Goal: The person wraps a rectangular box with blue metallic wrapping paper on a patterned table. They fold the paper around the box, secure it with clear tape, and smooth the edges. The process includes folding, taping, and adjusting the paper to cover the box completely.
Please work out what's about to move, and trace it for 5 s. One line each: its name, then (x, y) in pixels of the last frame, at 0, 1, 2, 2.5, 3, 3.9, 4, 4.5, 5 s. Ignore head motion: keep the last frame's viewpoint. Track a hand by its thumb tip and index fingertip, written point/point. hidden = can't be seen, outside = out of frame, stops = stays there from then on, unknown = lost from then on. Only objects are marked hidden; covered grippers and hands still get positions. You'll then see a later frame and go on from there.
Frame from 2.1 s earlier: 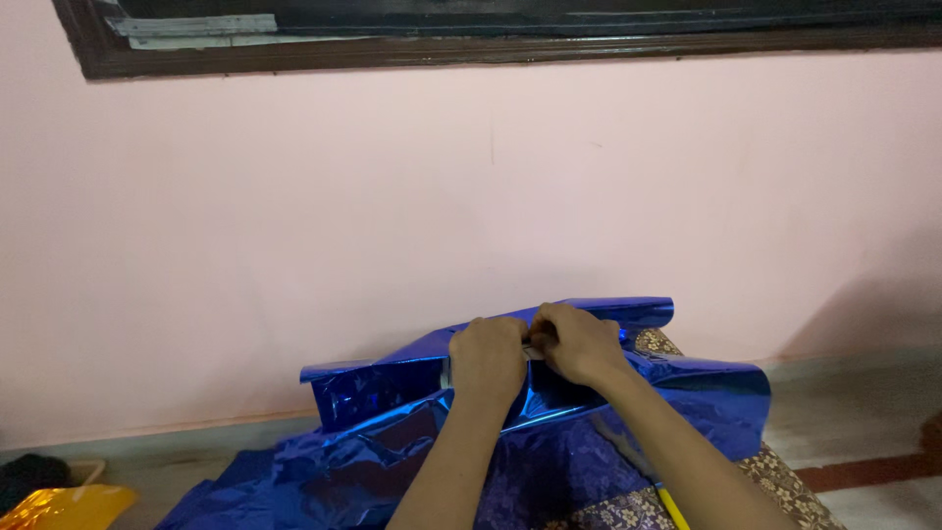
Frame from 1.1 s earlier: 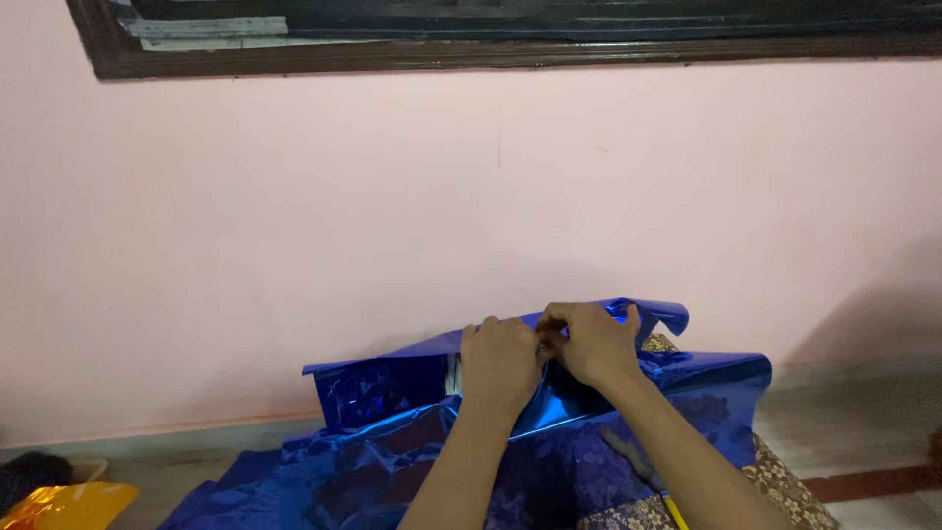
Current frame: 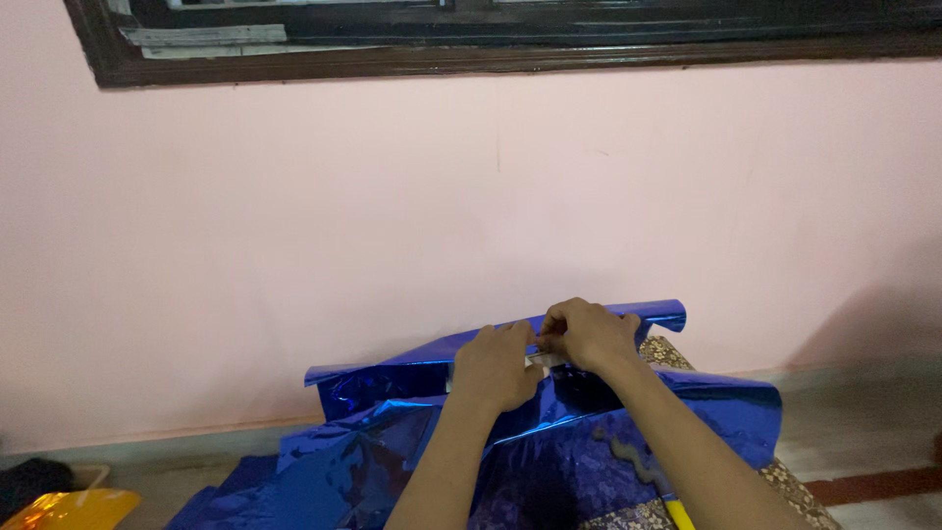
large blue metallic wrapping paper: (542, 430) (543, 428) (537, 424) (466, 402) stops
roll of clear tape with red core: hidden hidden (745, 500) (745, 500) (738, 492) (756, 484) (764, 486) (799, 493) (806, 485)
left hand: (538, 371)/(527, 341) (542, 368)/(528, 338) (561, 349)/(568, 332) (769, 420)/(794, 420) (706, 482)/(722, 472) (714, 468)/(729, 442) (714, 475)/(730, 447) (778, 516)/(764, 457) (798, 507)/(784, 492)
right hand: (540, 346)/(549, 338) (569, 349)/(549, 347) (635, 339)/(619, 331) (792, 405)/(779, 398) (775, 462)/(760, 453) (767, 478)/(756, 466) (771, 479)/(756, 464) (797, 498)/(769, 474) (803, 480)/(782, 463)

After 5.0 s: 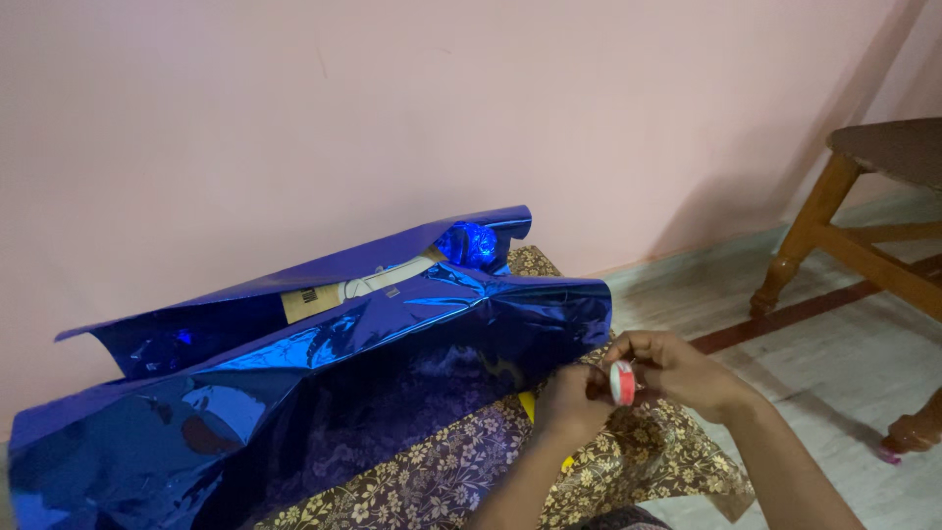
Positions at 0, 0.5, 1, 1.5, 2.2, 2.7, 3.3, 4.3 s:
roll of clear tape with red core: (623, 383) (536, 285) (418, 264) (402, 266) (412, 273) (431, 272) (395, 324) (389, 303)
left hand: (623, 400)/(612, 389) (524, 320)/(523, 317) (405, 302)/(415, 286) (399, 294)/(393, 291) (396, 299)/(402, 292) (390, 305)/(395, 293) (339, 305)/(350, 296) (350, 295)/(365, 318)
right hand: (622, 378)/(605, 368) (543, 282)/(532, 272) (443, 255)/(434, 257) (429, 259)/(419, 261) (437, 265)/(426, 260) (442, 275)/(429, 259) (402, 301)/(401, 291) (396, 278)/(382, 279)

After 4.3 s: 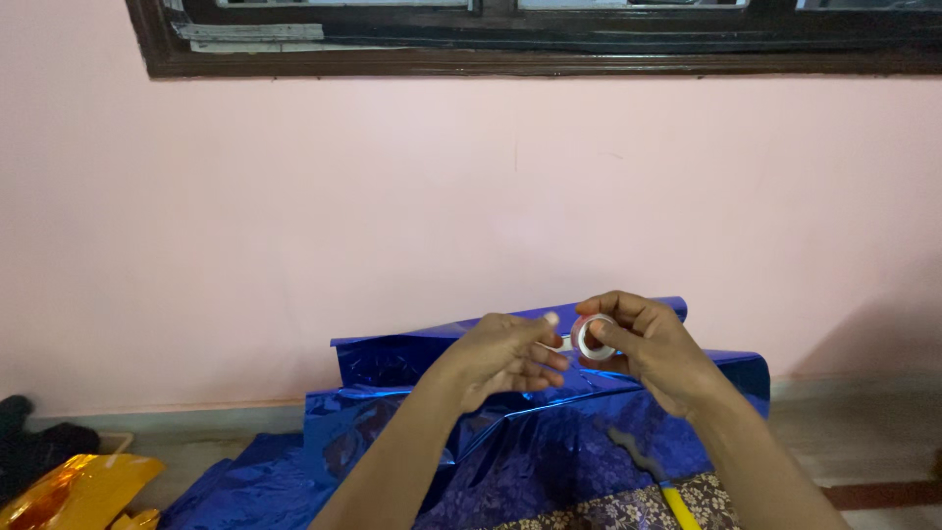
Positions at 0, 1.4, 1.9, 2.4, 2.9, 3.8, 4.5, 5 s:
large blue metallic wrapping paper: (533, 424) (533, 424) (532, 421) (527, 426) (527, 427) (518, 410) stops
roll of clear tape with red core: (595, 337) (563, 361) (549, 374) (541, 371) (547, 376) (547, 350) (532, 329) (524, 320)
yellow-handled knife: (673, 496) (673, 496) (673, 496) (673, 496) (673, 496) (673, 496) (699, 528) (743, 454)
left hand: (554, 324)/(555, 347) (498, 328)/(507, 325) (500, 337)/(504, 335) (508, 345)/(511, 334) (523, 359)/(510, 340) (554, 317)/(529, 337) (552, 350)/(520, 322) (544, 338)/(516, 321)
right hand: (592, 320)/(576, 318) (561, 354)/(545, 341) (553, 371)/(538, 354) (537, 360)/(533, 347) (548, 363)/(535, 354) (593, 345)/(601, 351) (673, 503)/(672, 480) (760, 456)/(745, 454)

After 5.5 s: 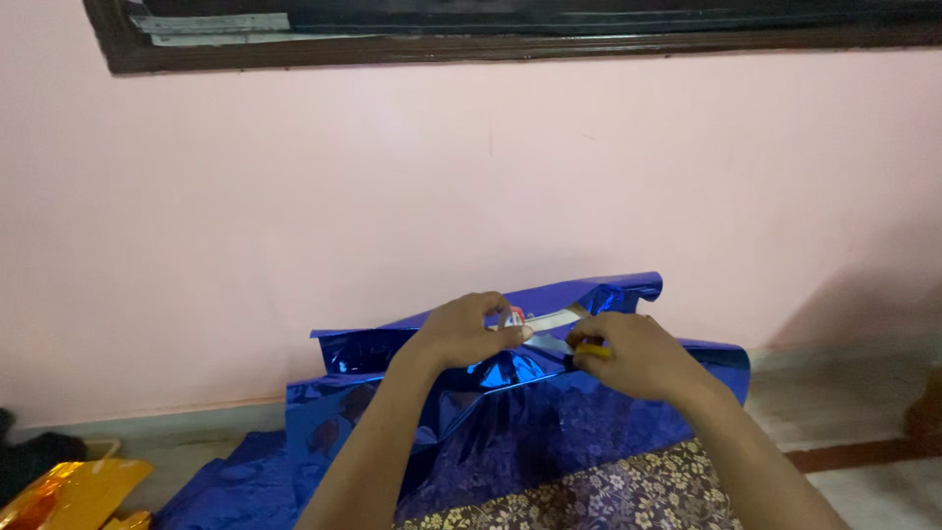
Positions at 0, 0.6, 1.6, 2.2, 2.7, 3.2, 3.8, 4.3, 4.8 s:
large blue metallic wrapping paper: (508, 400) (510, 406) (480, 383) stops
roll of clear tape with red core: (512, 318) (510, 325) (586, 332) (667, 360) (714, 369) (732, 419) (749, 501) (734, 496) hidden
yellow-handled knife: (574, 349) (570, 360) (580, 484) stops
left hand: (528, 335)/(507, 316) (527, 339)/(508, 322) (585, 289)/(581, 354) (669, 374)/(668, 386) (702, 379)/(683, 367) (712, 417)/(708, 420) (704, 495)/(719, 495) (690, 526)/(690, 527) (578, 403)/(572, 400)
right hand: (578, 358)/(572, 343) (580, 375)/(564, 360) (629, 366)/(624, 349) (667, 366)/(653, 349) (729, 380)/(718, 363) (753, 442)/(737, 410) (742, 494)/(727, 483) (743, 514)/(710, 467) (597, 349)/(602, 346)

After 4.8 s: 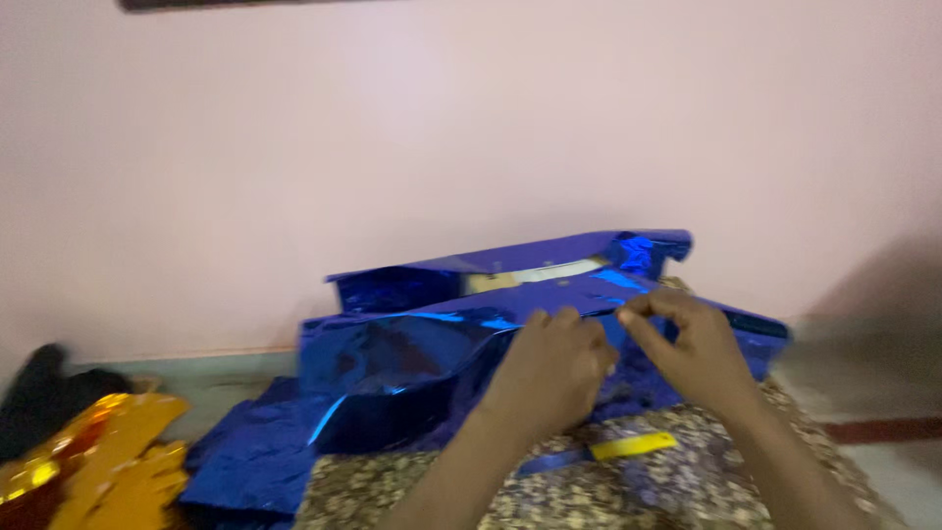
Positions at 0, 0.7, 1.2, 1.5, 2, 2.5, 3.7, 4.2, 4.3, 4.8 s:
large blue metallic wrapping paper: (493, 339) (550, 345) (557, 318) stops
torn blue foil sheet: hidden hidden hidden hidden (189, 458) (189, 458) (233, 456) (244, 465) (270, 487) (290, 494)
crumpled blue foil sheet: (258, 456) (258, 456) (258, 456) (258, 456) (320, 483) (278, 491) (185, 421) (190, 458) (199, 421) (232, 379)
left hand: (603, 374)/(596, 371) (490, 344)/(490, 324) (328, 330)/(335, 320) (277, 415)/(279, 412) (323, 500)/(305, 495) (272, 423)/(279, 421) (276, 481)/(264, 444) (245, 505)/(240, 479) (237, 513)/(239, 490) (246, 482)/(231, 473)
right hand: (625, 320)/(631, 317) (585, 286)/(596, 276) (335, 339)/(330, 313) (251, 405)/(257, 383) (259, 453)/(266, 424) (284, 452)/(290, 428) (252, 389)/(221, 351) (281, 374)/(260, 337) (289, 359)/(275, 304) (282, 404)/(289, 331)

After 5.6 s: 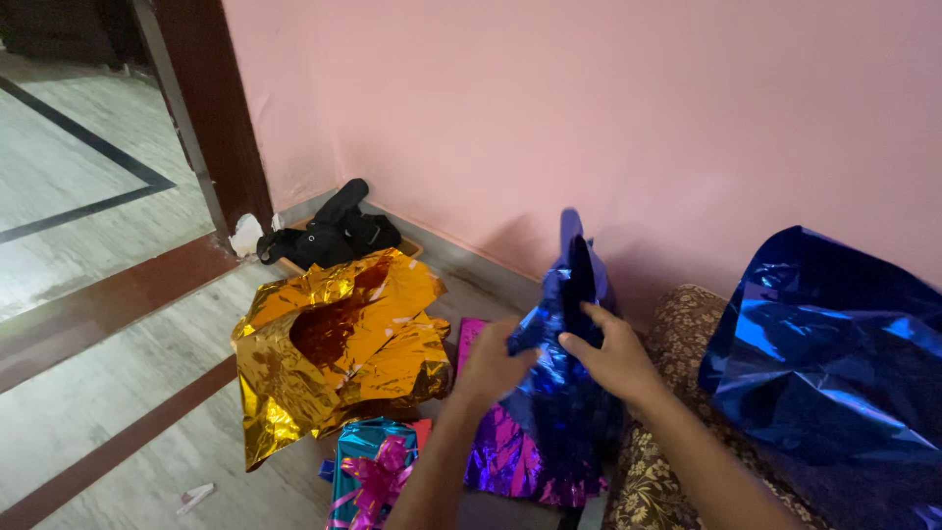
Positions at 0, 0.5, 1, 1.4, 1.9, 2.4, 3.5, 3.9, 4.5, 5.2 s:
torn blue foil sheet: (552, 331) (454, 230) (431, 191) (402, 189) (409, 159) (499, 236) outside outside outside outside
crumpled blue foil sheet: (586, 390) (536, 362) (526, 409) (529, 416) (572, 380) (572, 380) (572, 380) (572, 380) hidden hidden
left hand: (540, 353)/(541, 334) (406, 236)/(411, 242) (374, 223)/(382, 219) (307, 219)/(316, 211) (335, 228)/(354, 225) (388, 216)/(413, 206) outside outside outside/(927, 338) (936, 354)/(879, 350)
right hand: (565, 340)/(587, 306) (566, 437)/(575, 424) (554, 453)/(558, 444) (572, 462)/(571, 457) (520, 332)/(519, 357) (584, 252)/(588, 222) outside outside outside outside

